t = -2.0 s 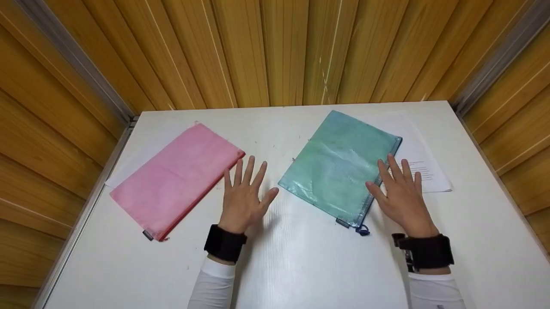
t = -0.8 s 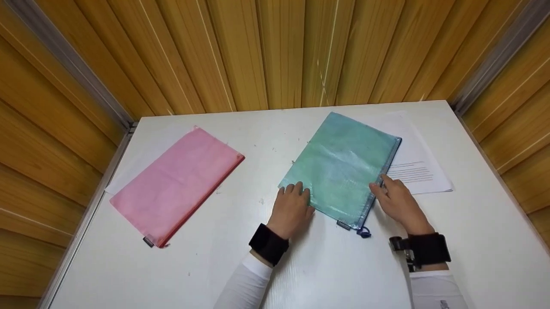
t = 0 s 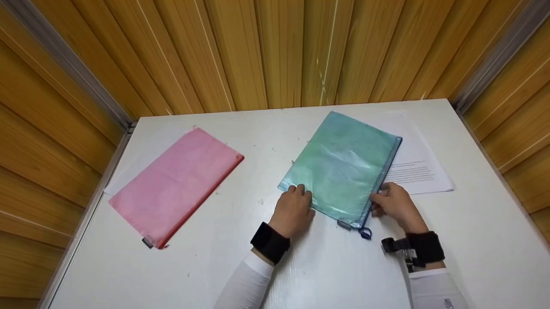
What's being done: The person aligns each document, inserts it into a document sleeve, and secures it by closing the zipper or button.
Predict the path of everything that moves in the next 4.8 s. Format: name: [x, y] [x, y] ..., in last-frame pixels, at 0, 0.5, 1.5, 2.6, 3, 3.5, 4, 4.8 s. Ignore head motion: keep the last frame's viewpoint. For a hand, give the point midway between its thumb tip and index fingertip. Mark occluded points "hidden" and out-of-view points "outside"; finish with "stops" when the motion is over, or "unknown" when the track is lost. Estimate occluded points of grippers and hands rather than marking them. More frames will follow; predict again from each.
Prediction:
green zippered document sleeve: [341, 167] [339, 165] [329, 169] [325, 178] [324, 178] [322, 176] [322, 176] [321, 181]
left hand: [311, 209] [321, 206] [326, 199] [309, 194] [326, 196] [322, 194] [328, 196] [336, 205]
right hand: [380, 195] [373, 195] [371, 189] [366, 189] [364, 188] [363, 191] [339, 210] [347, 214]

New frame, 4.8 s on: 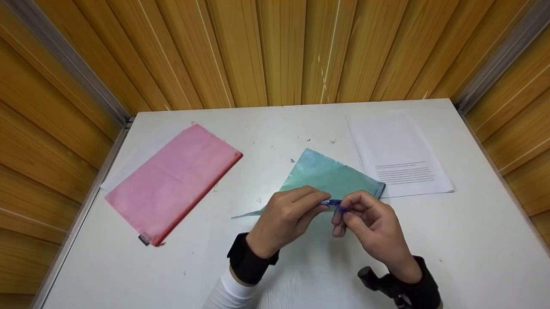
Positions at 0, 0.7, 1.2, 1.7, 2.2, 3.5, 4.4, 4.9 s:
green zippered document sleeve: [320, 181] [320, 184] [318, 184] [317, 187] [316, 187] [313, 189] [311, 191] [308, 193]
left hand: [335, 206] [337, 210] [335, 209] [325, 205] [324, 204] [316, 200] [307, 196] [301, 196]

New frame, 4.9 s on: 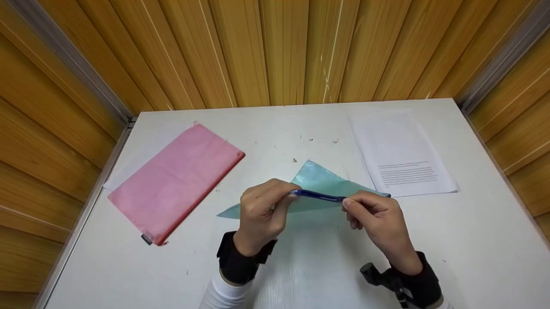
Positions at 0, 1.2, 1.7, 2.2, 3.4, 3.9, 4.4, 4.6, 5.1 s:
green zippered document sleeve: [311, 193] [307, 195] [303, 197] [301, 196] [297, 196] stops
left hand: [305, 195] [295, 192] [284, 189] [279, 187] [265, 185] [260, 183] [255, 182] [253, 181] [249, 181]
right hand: [349, 209] [350, 207] [353, 205] [355, 204] [359, 200] [361, 198] [364, 197] [366, 195] [369, 194]

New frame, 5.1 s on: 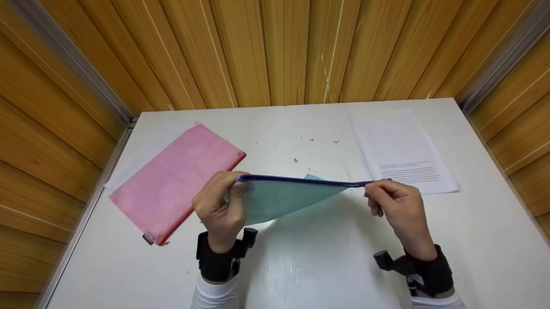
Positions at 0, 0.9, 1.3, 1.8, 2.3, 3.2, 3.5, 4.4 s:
left hand: [251, 181] [247, 180] [239, 177] [235, 177] [230, 178] [226, 178] [226, 178] [235, 179]
right hand: [370, 193] [371, 192] [376, 191] [377, 190] [383, 187] [389, 185] [391, 185] [394, 180]

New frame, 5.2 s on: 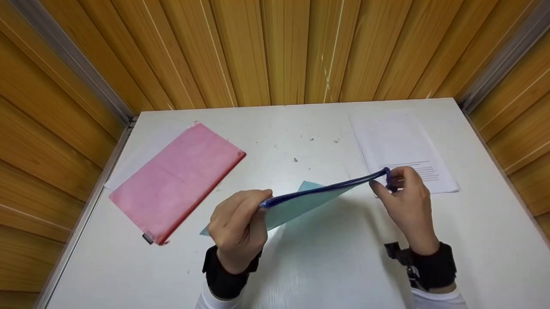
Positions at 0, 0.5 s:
green zippered document sleeve: [301, 202] [306, 214]
left hand: [273, 200] [294, 203]
right hand: [381, 183] [357, 208]

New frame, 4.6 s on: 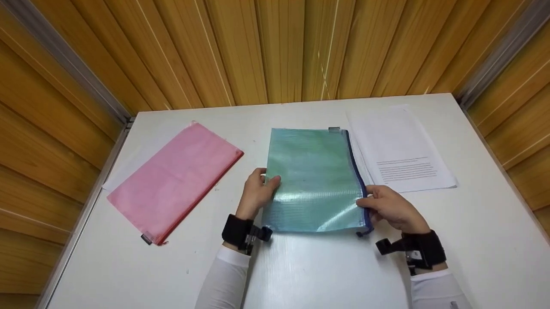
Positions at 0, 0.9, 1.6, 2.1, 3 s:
green zippered document sleeve: [313, 179] [314, 162] stops
left hand: [279, 177] [274, 182] [275, 186] [278, 187] [347, 197]
right hand: [358, 205] [363, 189] [367, 199] [373, 198] [438, 179]

